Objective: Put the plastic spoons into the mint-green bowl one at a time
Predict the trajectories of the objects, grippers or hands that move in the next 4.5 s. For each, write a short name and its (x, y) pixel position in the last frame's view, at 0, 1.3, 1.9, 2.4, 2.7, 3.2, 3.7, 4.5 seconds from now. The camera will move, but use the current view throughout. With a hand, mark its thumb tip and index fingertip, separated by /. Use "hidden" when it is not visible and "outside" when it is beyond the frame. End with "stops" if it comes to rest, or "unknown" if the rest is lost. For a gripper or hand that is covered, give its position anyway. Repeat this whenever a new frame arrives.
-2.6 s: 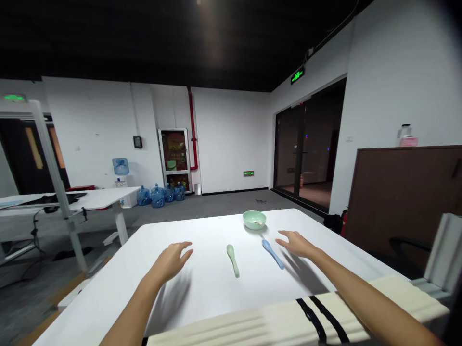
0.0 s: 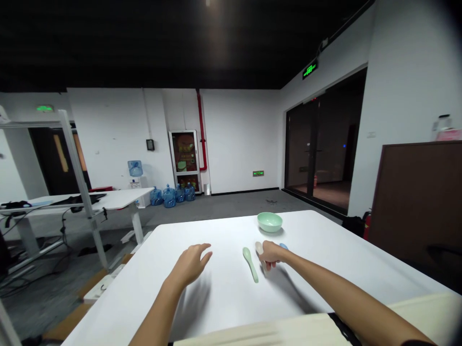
green plastic spoon: (250, 263) (249, 260) (279, 236) (317, 245) (318, 248) (318, 250) (319, 251) hidden
right hand: (264, 263)/(268, 263) (252, 270)/(253, 265) (283, 243)/(289, 248) (319, 249)/(321, 247) (324, 253)/(323, 250) (326, 257)/(324, 253) (325, 255)/(326, 253) (291, 238)/(293, 228)

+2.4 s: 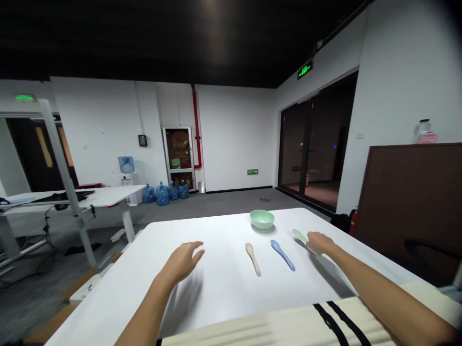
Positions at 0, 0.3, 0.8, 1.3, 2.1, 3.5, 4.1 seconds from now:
right hand: (308, 245)/(310, 243) (312, 249)/(312, 246) (314, 252)/(313, 249) (314, 250)/(314, 249) (282, 234)/(284, 225) (279, 236)/(278, 227) (279, 238)/(280, 229)

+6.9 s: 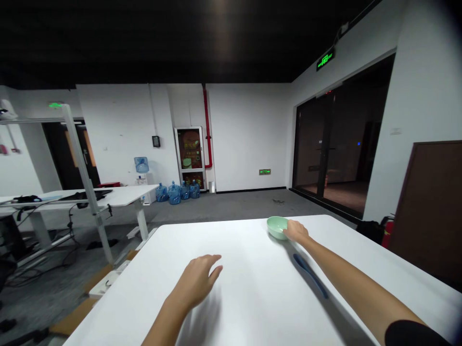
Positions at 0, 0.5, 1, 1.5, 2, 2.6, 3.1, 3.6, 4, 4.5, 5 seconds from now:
beige plastic spoon: (284, 231) (288, 233) (288, 233) (288, 233) (288, 233) (284, 230) (281, 228) (298, 232) (306, 257) (312, 259) (318, 267)
right hand: (285, 231)/(288, 228) (293, 227)/(297, 232) (309, 259)/(308, 244) (312, 265)/(311, 251) (308, 256)/(309, 248) (285, 227)/(287, 226) (280, 230)/(284, 227) (301, 242)/(310, 252) (312, 271)/(320, 278) (319, 272)/(327, 280) (326, 280)/(331, 285)

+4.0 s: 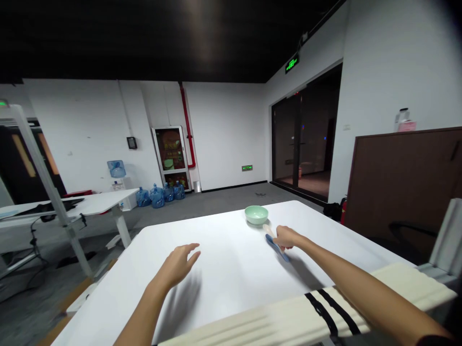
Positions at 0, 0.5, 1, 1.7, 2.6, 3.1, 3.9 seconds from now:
beige plastic spoon: (272, 235) (277, 235) (282, 241) (283, 245) stops
blue plastic spoon: (276, 248) (276, 248) (276, 248) (276, 248) (268, 246) (252, 250) (253, 253)
right hand: (277, 244)/(282, 248) (282, 244)/(288, 249) (287, 250)/(291, 253) (285, 251)/(289, 251) (273, 249)/(275, 250) (255, 257)/(259, 256) (250, 245)/(260, 251)

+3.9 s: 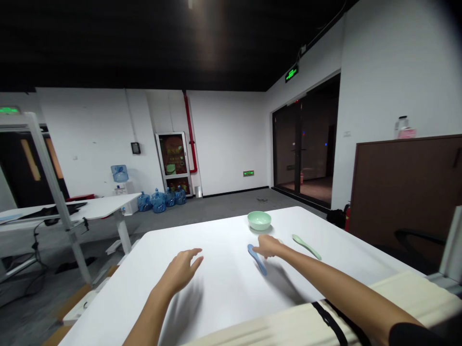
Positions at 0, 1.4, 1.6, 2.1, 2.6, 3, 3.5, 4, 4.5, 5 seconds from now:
beige plastic spoon: (289, 252) (289, 252) (289, 252) (289, 252) (287, 249) (275, 218) (261, 220) (262, 222) stops
right hand: (254, 250)/(264, 257) (280, 240)/(283, 231) (280, 240)/(283, 232) (283, 242)/(291, 242) (290, 256)/(294, 255) (278, 223)/(283, 229) (257, 220)/(264, 219) (258, 222)/(262, 220) (266, 223)/(270, 221) (281, 245)/(282, 232)

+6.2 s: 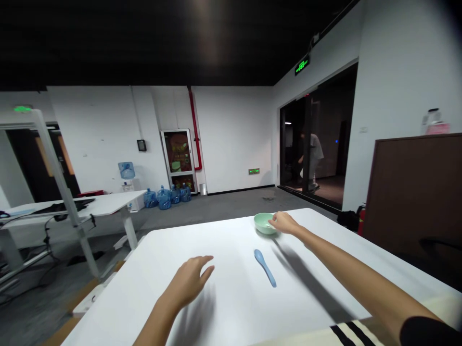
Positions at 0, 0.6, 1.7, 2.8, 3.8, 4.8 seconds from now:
beige plastic spoon: (269, 227) hidden (310, 236) (325, 250) stops
green plastic spoon: (320, 255) (320, 255) (320, 255) (320, 255) (320, 255) (297, 257)
right hand: (270, 221)/(274, 225) (266, 227)/(270, 227) (311, 240)/(317, 245) (333, 257)/(334, 253) (320, 248)/(325, 248) (300, 261)/(309, 267)

